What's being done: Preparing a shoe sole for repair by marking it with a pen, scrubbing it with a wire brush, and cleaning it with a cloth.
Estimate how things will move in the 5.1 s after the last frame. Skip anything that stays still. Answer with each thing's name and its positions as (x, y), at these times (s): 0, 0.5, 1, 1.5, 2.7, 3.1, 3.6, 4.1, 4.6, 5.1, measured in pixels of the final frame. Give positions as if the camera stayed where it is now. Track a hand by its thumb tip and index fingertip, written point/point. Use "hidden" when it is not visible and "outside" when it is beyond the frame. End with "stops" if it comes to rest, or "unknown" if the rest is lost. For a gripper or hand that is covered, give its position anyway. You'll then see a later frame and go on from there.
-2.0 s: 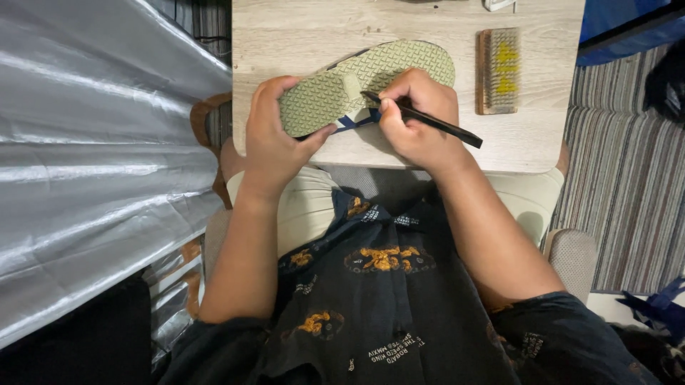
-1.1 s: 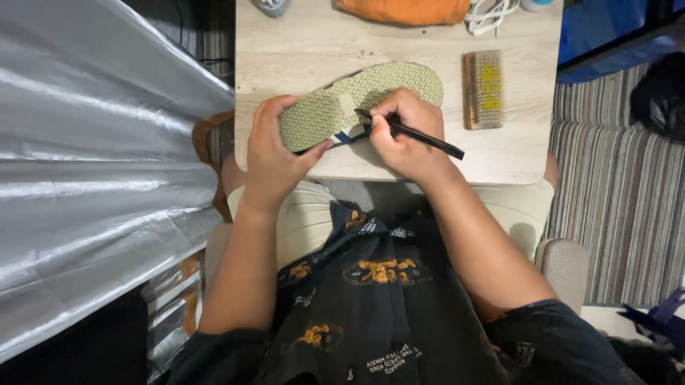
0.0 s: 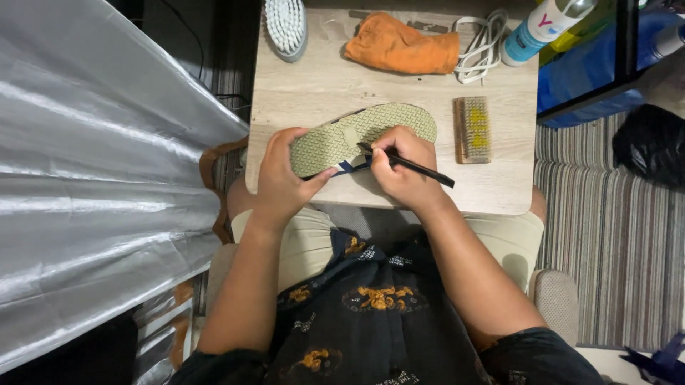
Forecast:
black pen: (408, 164) (408, 159) (394, 157) (394, 156) (393, 157) (392, 159) (397, 162) (401, 163) (409, 164) (399, 157)
right hand: (376, 148)/(376, 148) (376, 145)/(374, 141) (366, 141)/(364, 137) (367, 140)/(364, 135) (365, 140)/(364, 136) (360, 145)/(361, 143) (365, 148)/(365, 150) (368, 151)/(368, 154) (376, 152)/(377, 151) (371, 140)/(371, 138)

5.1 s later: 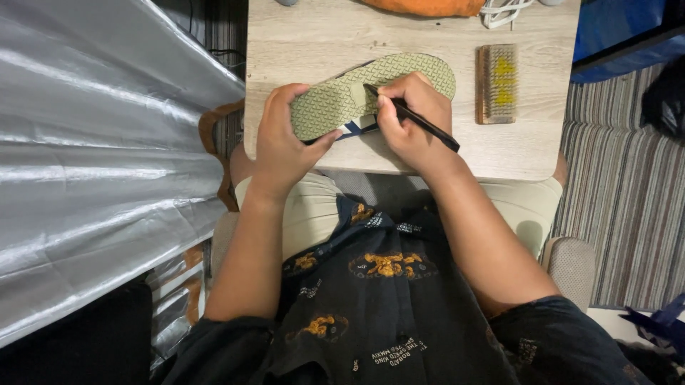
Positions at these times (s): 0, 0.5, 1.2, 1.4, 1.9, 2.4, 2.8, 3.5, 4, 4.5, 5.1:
shoe with pale green sole: (370, 95) (371, 94) (370, 95) (370, 96) (370, 96) (371, 96) (371, 97) (372, 95) (371, 96) (370, 96) (387, 92)
black pen: (413, 117) (402, 120) (417, 123) (425, 128) (419, 123) (423, 123) (420, 122) (435, 130) (422, 132) (427, 127) (411, 165)
left hand: (340, 133)/(304, 88) (340, 133)/(304, 89) (339, 134)/(305, 89) (339, 135)/(305, 90) (340, 135)/(305, 90) (341, 132)/(308, 90) (342, 132)/(308, 89) (341, 133)/(307, 90) (340, 134)/(305, 90) (340, 131)/(307, 89) (357, 126)/(325, 86)
right hand: (382, 97)/(382, 95) (368, 103)/(367, 99) (386, 103)/(388, 103) (390, 109)/(391, 111) (387, 101)/(387, 100) (392, 105)/(392, 107) (389, 105)/(392, 108) (395, 114)/(398, 119) (387, 115)/(388, 115) (390, 114)/(393, 120) (384, 144)/(392, 142)

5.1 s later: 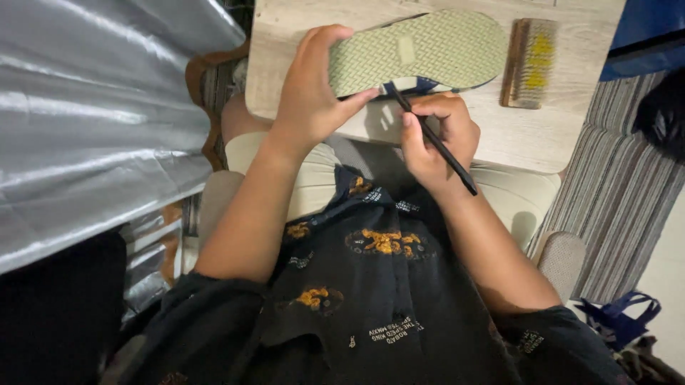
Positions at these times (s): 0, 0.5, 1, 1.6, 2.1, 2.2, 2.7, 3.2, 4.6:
black pen: (435, 140) (406, 131) (392, 113) (400, 98) (407, 98) (405, 99) (411, 97) (416, 98) (422, 100)
left hand: (377, 89)/(350, 36) (372, 95)/(353, 32) (372, 94)/(352, 38) (371, 97)/(356, 42) (370, 98)/(357, 43) (366, 99)/(357, 43) (365, 100)/(355, 42) (363, 101)/(354, 43) (369, 102)/(354, 43)
right hand: (408, 113)/(417, 112) (377, 106)/(385, 105) (362, 92)/(363, 89) (371, 68)/(374, 74) (378, 69)/(382, 70) (379, 69)/(384, 69) (378, 68)/(387, 68) (390, 67)/(394, 70) (399, 67)/(408, 72)

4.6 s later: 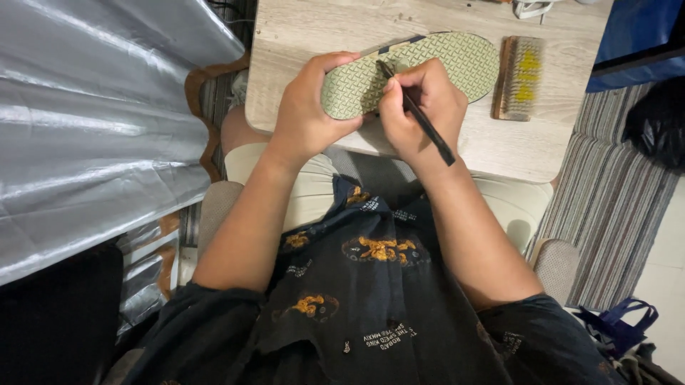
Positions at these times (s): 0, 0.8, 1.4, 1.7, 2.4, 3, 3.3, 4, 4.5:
black pen: (416, 112) (483, 85) (496, 85) (471, 89) (480, 86) (464, 104) (466, 128) (448, 141) (450, 139)
right hand: (394, 82)/(403, 86) (463, 51)/(468, 59) (473, 49)/(474, 56) (459, 55)/(463, 62) (463, 52)/(466, 61) (454, 70)/(458, 76) (449, 95)/(451, 100) (433, 110)/(437, 113) (433, 109)/(438, 114)

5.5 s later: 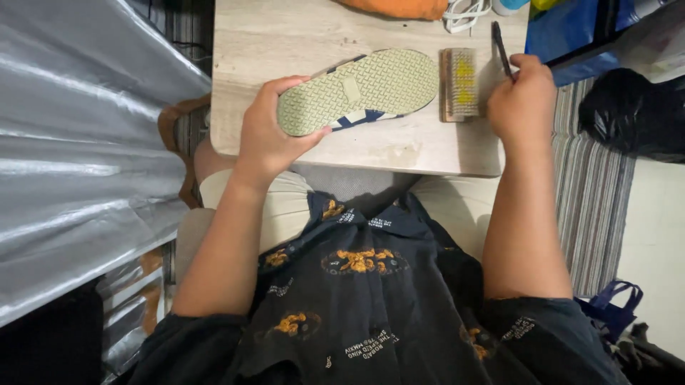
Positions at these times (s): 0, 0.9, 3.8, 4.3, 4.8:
black pen: (504, 61) hidden (491, 63) stops
orange cloth: (398, 7) outside (423, 70) (423, 70) (404, 54)
right hand: (516, 83)/(511, 59) (429, 20)/outside unknown

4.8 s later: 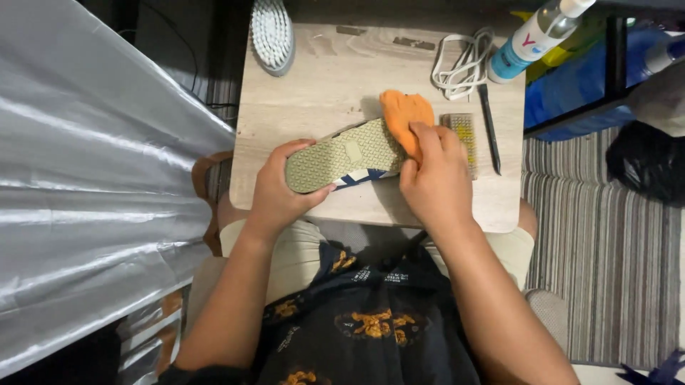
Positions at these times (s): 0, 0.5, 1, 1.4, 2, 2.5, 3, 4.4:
wooden wire brush with yellow bristles: (462, 139) (462, 139) (462, 139) (462, 139) (462, 139) (462, 139) (459, 153) (325, 38)
orange cloth: (408, 123) (411, 137) (405, 169) (417, 138) (421, 131) (410, 149) (464, 187) (437, 130)
left hand: (332, 192)/(305, 146) (340, 193)/(323, 136) (354, 181)/(339, 136) (354, 181)/(339, 139) (354, 177)/(339, 134) (354, 177)/(337, 134) (355, 178)/(337, 134) (341, 188)/(332, 141)
right hand: (413, 161)/(414, 126) (402, 152)/(420, 125) (400, 187)/(413, 171) (417, 154)/(416, 132) (421, 147)/(417, 132) (415, 135)/(415, 126) (452, 194)/(485, 166) (432, 130)/(440, 114)

